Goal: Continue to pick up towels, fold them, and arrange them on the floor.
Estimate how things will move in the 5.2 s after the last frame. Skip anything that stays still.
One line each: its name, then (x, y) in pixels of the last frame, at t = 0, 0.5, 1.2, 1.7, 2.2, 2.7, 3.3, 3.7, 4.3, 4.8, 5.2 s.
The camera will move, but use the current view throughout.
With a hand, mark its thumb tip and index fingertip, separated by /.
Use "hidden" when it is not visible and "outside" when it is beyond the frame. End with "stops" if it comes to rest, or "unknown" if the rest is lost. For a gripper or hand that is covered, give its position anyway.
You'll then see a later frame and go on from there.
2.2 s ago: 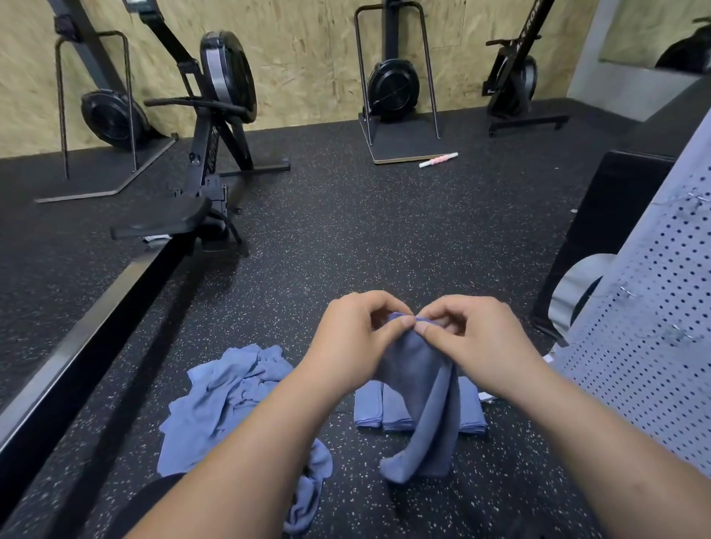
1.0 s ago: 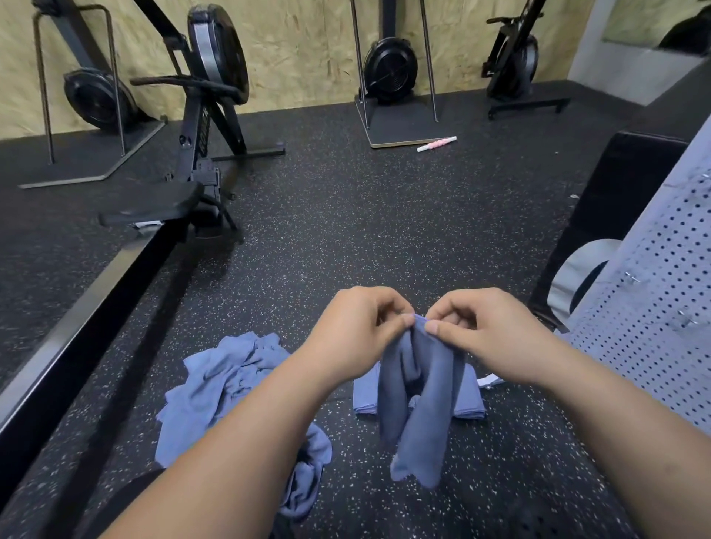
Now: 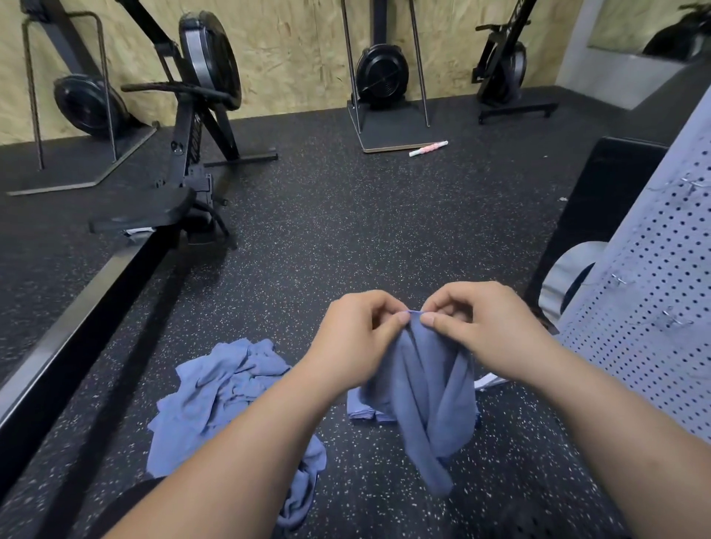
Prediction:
blue Yoga Fitness towel: (428, 389) (402, 324) (418, 404) (408, 376) (412, 393) (413, 375) (375, 323) (400, 330) (408, 318) (411, 325) (417, 302)
left hand: (404, 315)/(404, 319) (327, 269)/(333, 274) (387, 310)/(387, 286) (407, 315)/(405, 296) (400, 319)/(403, 313) (368, 296)/(371, 297) (295, 266)/(299, 268) (302, 282)/(305, 281) (293, 288)/(294, 287) (300, 279)/(303, 281) (309, 261)/(320, 264)
right hand: (424, 321)/(429, 321) (462, 302)/(463, 301) (425, 319)/(420, 316) (421, 319)/(420, 307) (418, 326)/(422, 335) (428, 334)/(426, 326) (478, 312)/(489, 315) (503, 279)/(503, 276) (490, 269)/(492, 272) (508, 259)/(513, 261) (532, 241)/(524, 248)

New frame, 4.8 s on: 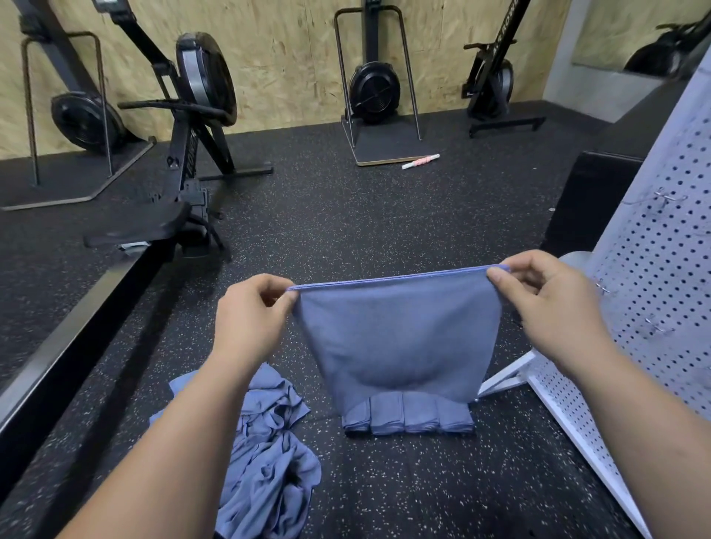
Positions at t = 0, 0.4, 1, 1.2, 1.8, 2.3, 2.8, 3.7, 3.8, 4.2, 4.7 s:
blue Yoga Fitness towel: (400, 336) (405, 313) (402, 348) (403, 358) (408, 366) (410, 372) (390, 335) (395, 356) (399, 350) (403, 379) (365, 325)
left hand: (292, 292)/(294, 294) (300, 275)/(311, 278) (377, 308)/(373, 309) (394, 320)/(392, 315) (392, 323)/(403, 318) (376, 324)/(383, 310) (350, 298)/(352, 298) (341, 303)/(341, 299) (359, 314)/(355, 293) (384, 308)/(388, 304) (303, 261)/(306, 260)
right hand: (491, 270)/(496, 272) (514, 253)/(507, 260) (427, 303)/(430, 299) (407, 315)/(409, 312) (408, 328)/(407, 316) (419, 322)/(418, 320) (445, 307)/(441, 308) (434, 308)/(432, 309) (423, 314)/(421, 314) (409, 359)/(411, 332) (431, 379)/(445, 374)

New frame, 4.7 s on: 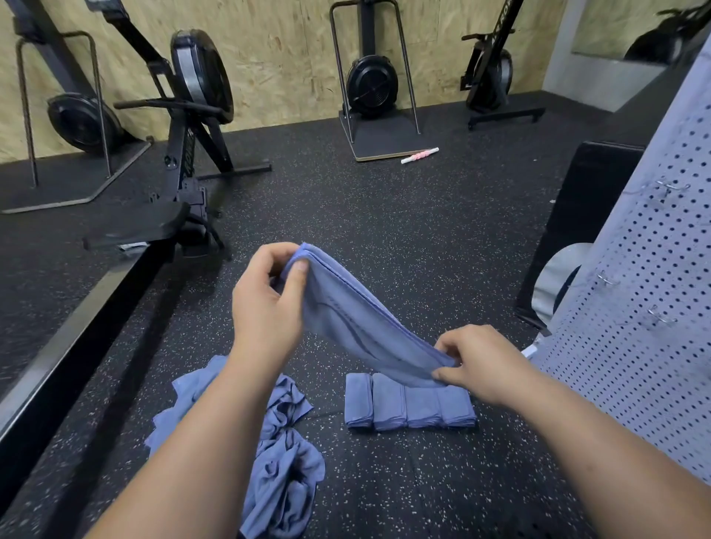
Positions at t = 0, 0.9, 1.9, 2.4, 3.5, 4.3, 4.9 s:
blue Yoga Fitness towel: (364, 322) (363, 325) (380, 352) (393, 356) (405, 305) (406, 322) (404, 318)
left hand: (301, 259)/(304, 258) (255, 261)/(277, 274) (376, 310)/(378, 315) (385, 314)/(389, 314) (299, 265)/(299, 274) (297, 295)/(278, 269) (320, 322)/(325, 287)
right hand: (432, 374)/(447, 370) (442, 300)/(447, 296) (407, 337)/(415, 330) (419, 331)/(425, 321) (506, 256)/(516, 267) (484, 295)/(499, 254) (480, 322)/(474, 286)

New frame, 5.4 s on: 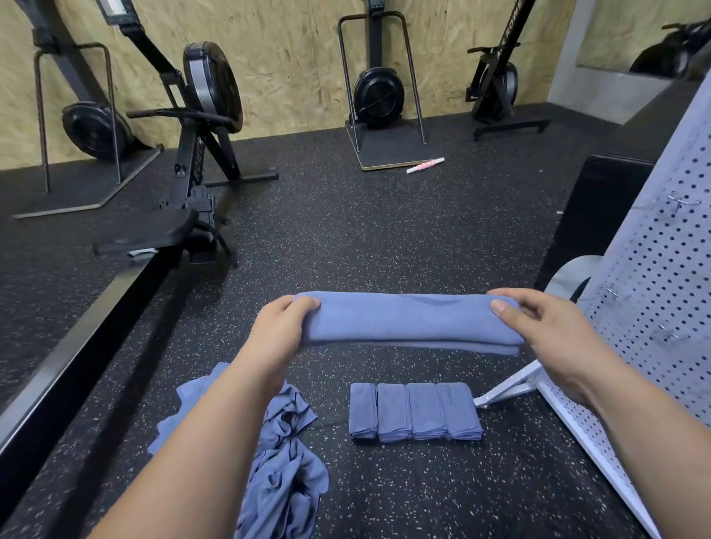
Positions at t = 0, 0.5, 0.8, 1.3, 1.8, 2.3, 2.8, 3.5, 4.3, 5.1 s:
blue Yoga Fitness towel: (409, 320) (356, 355) (370, 381) (391, 344) (407, 314) (413, 341) (411, 330) (416, 358) (366, 435) (335, 411)
left hand: (317, 300)/(316, 310) (342, 307)/(340, 312) (386, 349)/(379, 344) (305, 279)/(309, 301) (307, 282)/(309, 310) (339, 334)/(337, 331) (403, 334)/(388, 334) (405, 334)/(397, 326) (352, 436)/(347, 406) (329, 421)/(329, 394)
right hand: (494, 304)/(487, 297) (464, 331)/(457, 332) (421, 383)/(417, 339) (449, 374)/(448, 365) (493, 300)/(486, 301) (479, 337)/(488, 319) (416, 360)/(415, 321) (420, 330)/(429, 311) (366, 444)/(373, 424) (338, 427)/(339, 407)

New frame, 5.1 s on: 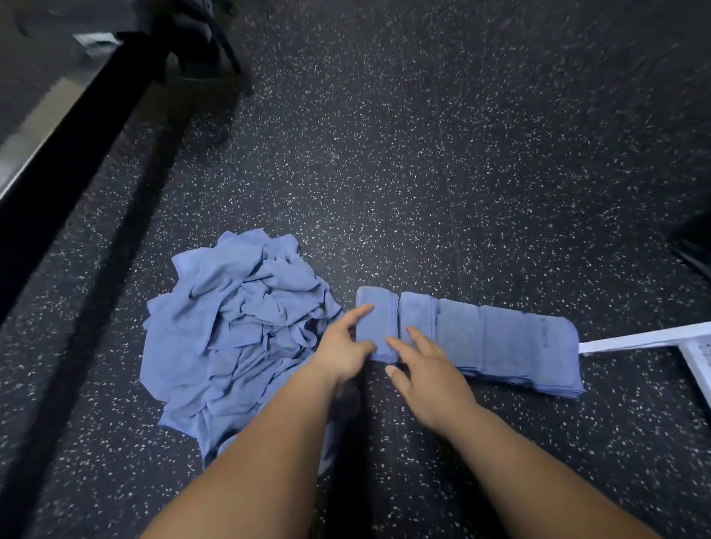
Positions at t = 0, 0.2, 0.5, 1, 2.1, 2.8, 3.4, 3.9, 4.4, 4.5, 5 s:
blue towel: hidden hidden hidden hidden (185, 400) hidden hidden outside outside outside outside
left hand: (373, 348)/(374, 308) (368, 343)/(376, 306) (374, 343)/(377, 306) (359, 373)/(360, 342) (118, 300)/(102, 289) unknown
right hand: (388, 364)/(389, 332) (386, 360)/(389, 325) (391, 372)/(390, 330) (389, 376)/(388, 334) (321, 428)/(327, 356) unknown

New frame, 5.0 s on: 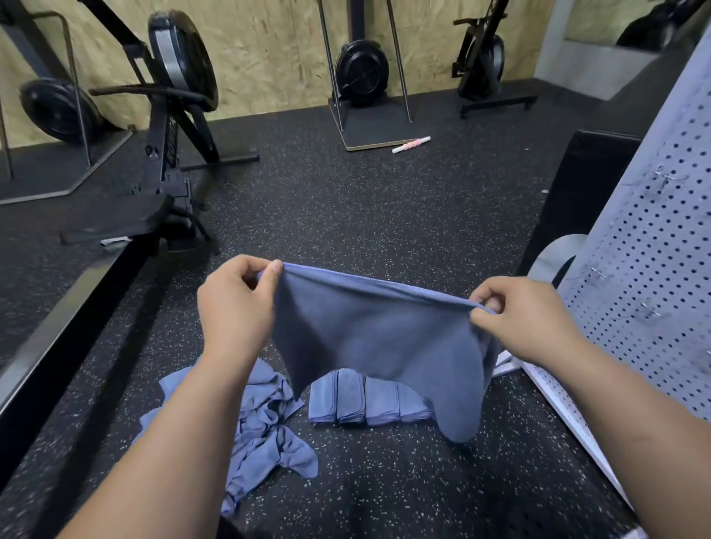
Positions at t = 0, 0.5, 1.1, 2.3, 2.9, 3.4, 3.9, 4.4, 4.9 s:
blue towel: (383, 331) (425, 393) (416, 347) (391, 314) (406, 377) (406, 374) (412, 399) (408, 376) (390, 345)
left hand: (275, 263)/(275, 272) (407, 333)/(407, 331) (348, 304)/(347, 300) (315, 287)/(312, 283) (382, 318)/(380, 280) (408, 329)/(405, 300) (402, 332)/(401, 311) (391, 321)/(392, 324) (305, 272)/(308, 277)
right hand: (478, 316)/(476, 314) (413, 331)/(414, 326) (437, 313)/(439, 315) (460, 282)/(457, 279) (416, 325)/(410, 315) (410, 334)/(430, 330) (415, 334)/(422, 335) (419, 342)/(418, 327) (480, 324)/(489, 324)

